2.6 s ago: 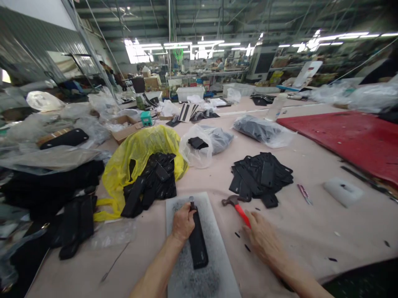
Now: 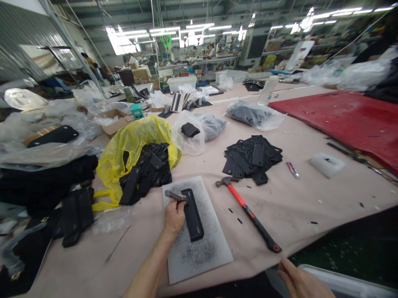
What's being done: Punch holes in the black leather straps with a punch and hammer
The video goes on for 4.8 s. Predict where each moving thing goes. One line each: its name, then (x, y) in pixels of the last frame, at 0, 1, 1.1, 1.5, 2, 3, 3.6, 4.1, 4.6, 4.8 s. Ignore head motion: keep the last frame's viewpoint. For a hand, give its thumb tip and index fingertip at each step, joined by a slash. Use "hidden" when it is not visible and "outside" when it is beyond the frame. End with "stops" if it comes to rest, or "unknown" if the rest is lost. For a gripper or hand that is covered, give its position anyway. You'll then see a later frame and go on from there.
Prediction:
red-handled claw hammer: (245, 208) (245, 208) (245, 208) (245, 208) (245, 208) (240, 212) (258, 179) (232, 203) (237, 203) (239, 206)
metal hole punch: (176, 196) (173, 189) (175, 194) (178, 206) (181, 207) (191, 203) (190, 201) (193, 206) stops
black leather strap: (193, 214) (189, 198) stops
left hand: (183, 201)/(186, 197) (185, 196)/(186, 193) (186, 199)/(187, 197) (189, 210)/(191, 206) (190, 209)/(193, 205) (190, 211)/(194, 209) (190, 211)/(193, 210) (190, 211)/(194, 210) (189, 211)/(195, 204) (189, 209)/(195, 202)

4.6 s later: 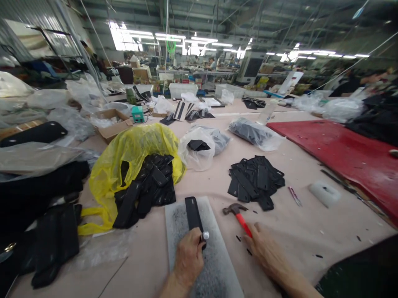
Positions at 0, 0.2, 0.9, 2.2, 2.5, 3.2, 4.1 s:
metal hole punch: (205, 238) (205, 238) (189, 237) (182, 227) (183, 228) (187, 230) (177, 230)
black leather strap: (194, 220) (194, 220) (194, 220) (194, 220) (194, 220) (194, 220) (219, 186)
left hand: (198, 243)/(206, 235) (199, 241)/(206, 232) (194, 238)/(197, 233) (194, 235)/(194, 230) (194, 236)/(194, 230) (192, 239)/(196, 233) (183, 236)/(184, 225)
right hand: (244, 234)/(243, 232) (211, 244)/(205, 227) (208, 247)/(202, 234) (238, 255)/(233, 253) outside/(287, 295) unknown

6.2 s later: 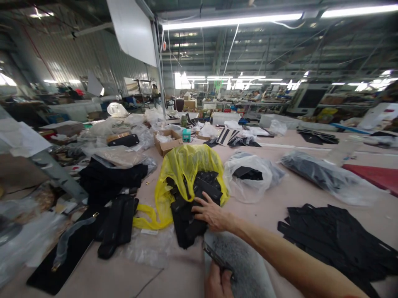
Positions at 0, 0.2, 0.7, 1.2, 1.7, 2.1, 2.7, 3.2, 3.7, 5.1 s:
metal hole punch: (218, 259) (218, 259) (217, 259) (215, 256) (215, 257) (217, 258) (215, 256) (230, 257) (234, 263) (247, 273)
black leather strap: hidden hidden hidden (224, 212) (231, 233) (235, 234) outside outside outside outside
heap of black leather straps: (196, 204) (200, 208) (198, 207) (201, 202) (204, 199) stops
left hand: (225, 269)/(222, 258) (224, 269)/(222, 257) (225, 270)/(223, 257) (225, 268)/(224, 259) (226, 268)/(226, 260) (226, 268)/(227, 263) (228, 271)/(227, 268) (241, 269)/(241, 267) (246, 274)/(247, 269) (246, 278)/(250, 279)
right hand: (206, 226)/(195, 222) (219, 230)/(202, 223) (209, 232)/(189, 222) (206, 241)/(205, 233) (233, 229)/(237, 226) (242, 225)/(241, 225) outside/(257, 291) outside outside/(260, 293) outside

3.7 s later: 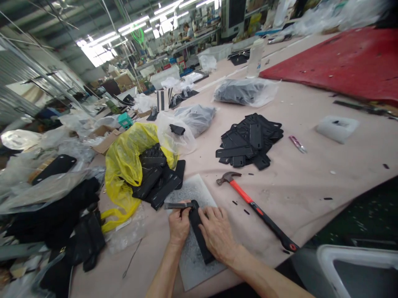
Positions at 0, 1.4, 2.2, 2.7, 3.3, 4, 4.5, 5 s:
red-handled claw hammer: (254, 205) (248, 210) (223, 200) (232, 198) (249, 200) stops
metal hole punch: (178, 205) (191, 204) (190, 204) (192, 202) (187, 204) (179, 212) (174, 216) (178, 216)
black leather strap: (201, 233) (200, 236) (200, 236) (200, 236) (200, 236) (201, 232) (187, 204) (187, 203)
left hand: (187, 206)/(190, 202) (190, 208)/(194, 206) (189, 209)/(193, 208) (190, 210)/(193, 206) (190, 207)/(193, 205) (189, 216)/(192, 212) stops
right hand: (201, 224)/(198, 210) (242, 216)/(245, 217) (222, 211)/(231, 220) (229, 214)/(241, 212) (205, 239)/(197, 223) (213, 259)/(202, 227) (196, 223)/(191, 202) (198, 223)/(192, 201)

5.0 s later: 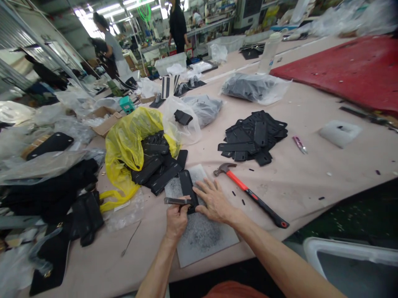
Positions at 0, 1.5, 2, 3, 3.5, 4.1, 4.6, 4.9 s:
red-handled claw hammer: (248, 191) (258, 144) (216, 209) (254, 190) stops
metal hole punch: (178, 201) (190, 197) (192, 201) (188, 199) (165, 195) (156, 202) (162, 200) (162, 200)
black leather strap: (188, 191) (188, 191) (188, 191) (188, 191) (187, 192) (188, 182) (247, 133) (248, 132)
left hand: (187, 203)/(190, 199) (190, 206)/(193, 203) (189, 207)/(193, 206) (189, 205)/(193, 197) (178, 197)/(180, 194) (167, 200)/(170, 199) stops
right hand: (197, 209)/(193, 188) (249, 176)/(246, 183) (226, 213)/(238, 219) (210, 204)/(204, 191) (198, 207)/(192, 199) (189, 193)/(193, 176) (236, 139)/(243, 134) (169, 179)/(163, 174)

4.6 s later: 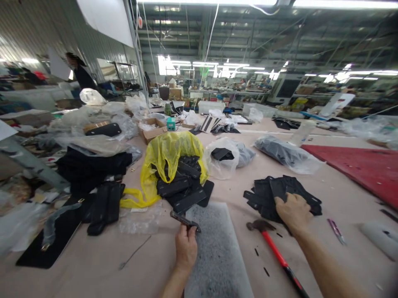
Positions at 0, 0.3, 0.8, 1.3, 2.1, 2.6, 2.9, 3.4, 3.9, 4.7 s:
red-handled claw hammer: (277, 252) (277, 252) (277, 252) (277, 252) (277, 252) (277, 252) (277, 252) (285, 265) (375, 193) (277, 245)
metal hole punch: (185, 221) (185, 221) (186, 221) (187, 219) (209, 217) (215, 221) (215, 222) (218, 225) stops
black leather strap: (190, 200) (188, 201) (205, 205) (217, 256) (220, 260) (221, 264) stops
left hand: (192, 226)/(193, 222) (193, 227)/(194, 222) (193, 227)/(195, 224) (197, 226)/(196, 226) (216, 225)/(218, 223) (217, 226)/(219, 224) (217, 226)/(219, 223) (217, 228)/(219, 226) (216, 228)/(220, 227) (217, 228)/(221, 229)
right hand: (276, 195)/(282, 193) (197, 203)/(192, 195) (203, 199)/(201, 195) (220, 251)/(220, 232) (226, 257)/(222, 238) (225, 256)/(222, 238) (227, 258)/(223, 239) (288, 272)/(289, 271) (354, 222)/(334, 228) (292, 251)/(295, 264)

